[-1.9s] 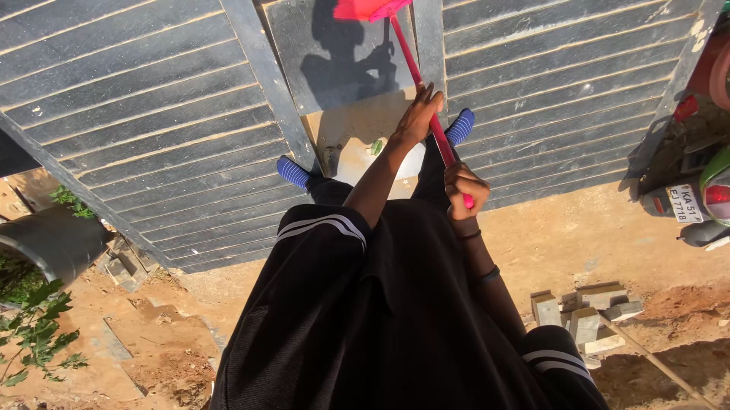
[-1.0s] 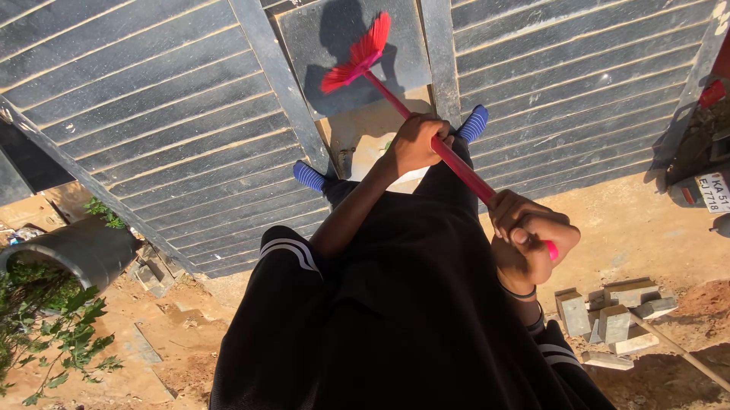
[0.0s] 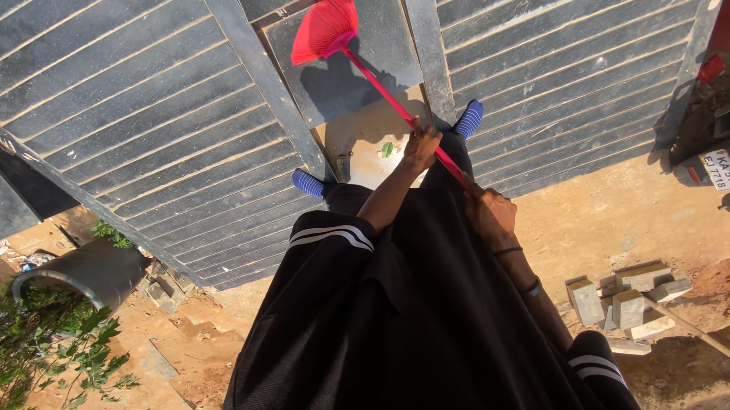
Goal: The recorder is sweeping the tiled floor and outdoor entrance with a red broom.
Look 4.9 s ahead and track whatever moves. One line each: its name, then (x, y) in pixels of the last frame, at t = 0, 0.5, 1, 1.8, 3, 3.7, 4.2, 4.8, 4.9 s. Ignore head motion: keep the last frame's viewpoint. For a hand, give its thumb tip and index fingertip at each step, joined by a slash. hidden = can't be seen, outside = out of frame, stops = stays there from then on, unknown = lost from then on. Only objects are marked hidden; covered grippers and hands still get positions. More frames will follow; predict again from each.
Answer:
red long-handled broom: (390, 99) (424, 109) (403, 146) (361, 143) (375, 136) (424, 89) (443, 178) (391, 85) (370, 87)
left hand: (434, 148)/(439, 135) (451, 162)/(461, 152) (453, 175)/(443, 170) (396, 137)/(387, 139) (422, 158)/(417, 143) (435, 127)/(443, 124) (472, 206)/(471, 202) (419, 108)/(425, 100) (400, 105)/(404, 100)
right hand: (466, 193)/(462, 174) (480, 217)/(478, 201) (554, 233)/(552, 218) (429, 207)/(440, 206) (524, 235)/(530, 242) (457, 192)/(465, 198) (529, 243)/(528, 257) (468, 179)/(464, 186) (455, 166)/(449, 175)

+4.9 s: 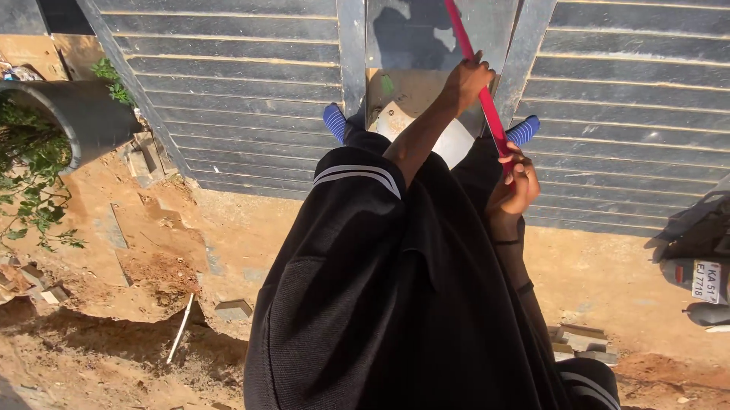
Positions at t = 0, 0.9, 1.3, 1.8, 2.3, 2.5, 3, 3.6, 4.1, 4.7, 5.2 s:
red long-handled broom: (468, 50) (498, 113) (465, 61) (444, 96) (512, 91) (481, 76) (433, 126) outside (411, 186) (432, 103) (444, 200)
left hand: (477, 85)/(483, 81) (521, 163)/(524, 159) (475, 91)/(485, 80) (493, 120)/(488, 112) (515, 126)/(524, 117) (481, 89)/(490, 74) (490, 140)/(474, 136) (454, 22)/(444, 4) (492, 186)/(491, 179) (467, 129)/(470, 112) (471, 209)/(464, 205)
right hand: (523, 170)/(511, 175) (593, 315)/(589, 315) (509, 187)/(504, 189) (629, 165)/(615, 186) (555, 252)/(545, 255) (516, 188)/(513, 193) (641, 198)/(625, 219) (514, 78)/(519, 85) (594, 224)/(590, 247) (530, 215)/(525, 224) (622, 313)/(628, 315)

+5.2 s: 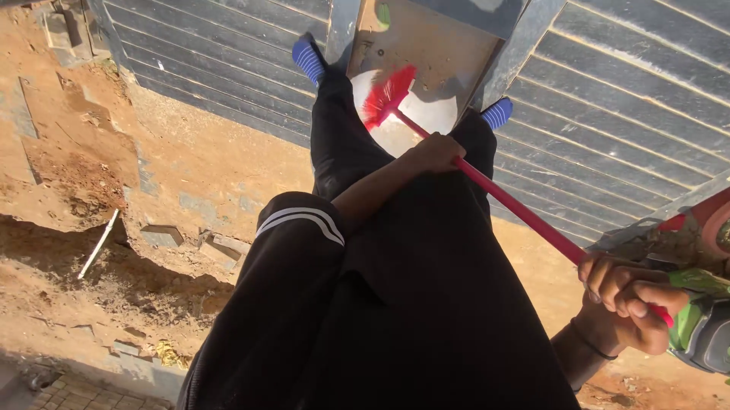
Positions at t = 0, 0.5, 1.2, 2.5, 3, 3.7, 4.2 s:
red long-handled broom: (438, 146) (388, 154) (431, 155) (406, 185) (402, 156) (404, 141) (418, 185)
left hand: (457, 167)/(450, 161) (416, 186)/(411, 175) (446, 185)/(448, 178) (433, 212)/(432, 207) (429, 174)/(428, 170) (423, 156)/(425, 142) (437, 207)/(440, 199)
right hand: (626, 297)/(626, 301) (481, 302)/(490, 306) (461, 340)/(454, 338) (474, 327)/(455, 331) (461, 250)/(454, 256) (455, 235)/(446, 241) (471, 339)/(458, 335)

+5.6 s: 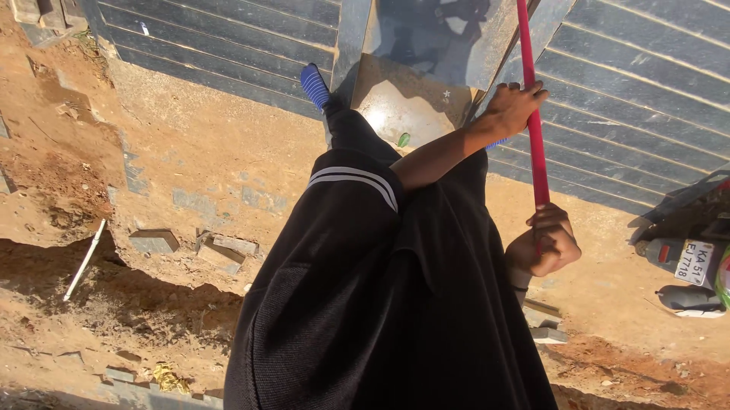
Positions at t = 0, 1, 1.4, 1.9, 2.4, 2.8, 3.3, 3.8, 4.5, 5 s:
red long-handled broom: (529, 77) (525, 97) (462, 29) (449, 146) (517, 49) (443, 99) (471, 159) (490, 60) (472, 179) (497, 60)
left hand: (524, 112)/(537, 93) (522, 151)/(533, 135) (467, 79)/(474, 60) (477, 156)/(472, 145) (515, 96)/(527, 76) (459, 125)/(461, 107) (466, 167)/(471, 158) (486, 98)/(484, 88) (465, 194)/(463, 192) (494, 103)/(492, 94)
right hand: (545, 238)/(531, 237) (613, 278)/(591, 283) (500, 161)/(497, 165) (589, 208)/(577, 221) (562, 211)/(553, 212) (530, 186)/(527, 197) (556, 278)/(555, 280) (501, 180)/(508, 179) (529, 240)/(522, 249) (521, 207)/(525, 206)

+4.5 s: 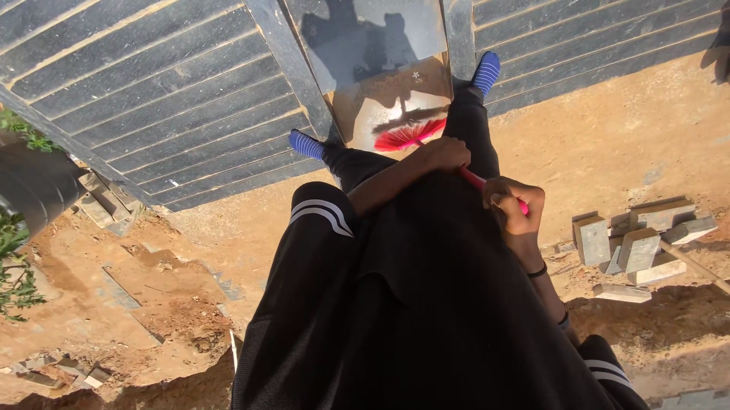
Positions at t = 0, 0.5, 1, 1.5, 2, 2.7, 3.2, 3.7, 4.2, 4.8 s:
red long-handled broom: (445, 159) (384, 63) (451, 73) (432, 137) (447, 73) outside (432, 158) (429, 37) (438, 168) (358, 52)
left hand: (462, 167)/(460, 167) (423, 84)/(416, 79) (462, 114)/(466, 107) (459, 168)/(462, 160) (464, 108)/(456, 105) outside (446, 167)/(443, 165) (452, 75)/(447, 44) (454, 167)/(451, 167) (386, 61)/(381, 46)
right hand: (503, 198)/(504, 209) (465, 180)/(470, 176) (493, 172)/(493, 180) (542, 240)/(540, 246) (498, 159)/(500, 171) (674, 155)/(638, 172) (570, 218)/(565, 231) (454, 167)/(462, 174) (579, 197)/(570, 219) (455, 147)/(454, 148)

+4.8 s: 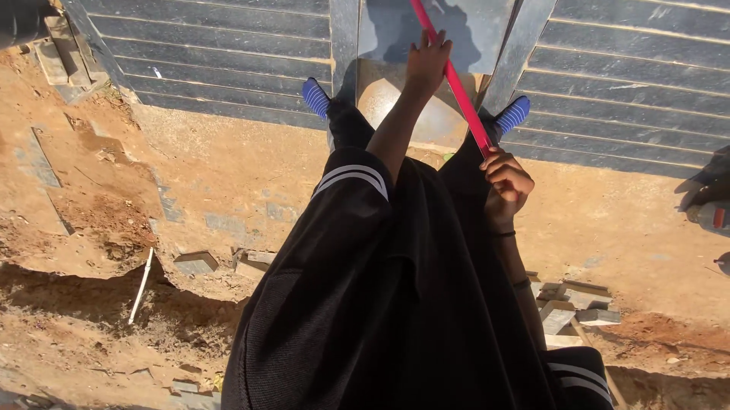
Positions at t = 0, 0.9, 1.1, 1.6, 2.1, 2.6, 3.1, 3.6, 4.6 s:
red long-handled broom: (438, 48) (469, 78) (495, 91) (481, 169) (454, 65) (449, 155) (467, 73) (462, 147) (469, 137)
left hand: (448, 67)/(452, 50) (490, 89)/(476, 55) (496, 140)/(500, 114) (499, 203)/(490, 197) (456, 67)/(459, 58) (496, 178)/(478, 177) (461, 72)/(465, 68) (495, 183)/(486, 175) (500, 169)/(485, 164)
right hand: (500, 189)/(494, 188) (494, 201)/(496, 200) (483, 222)/(487, 222) (612, 324)/(593, 330) (522, 167)/(510, 172) (621, 291)/(601, 302) (495, 189)/(491, 189) (610, 312)/(588, 317) (582, 330)/(562, 322)

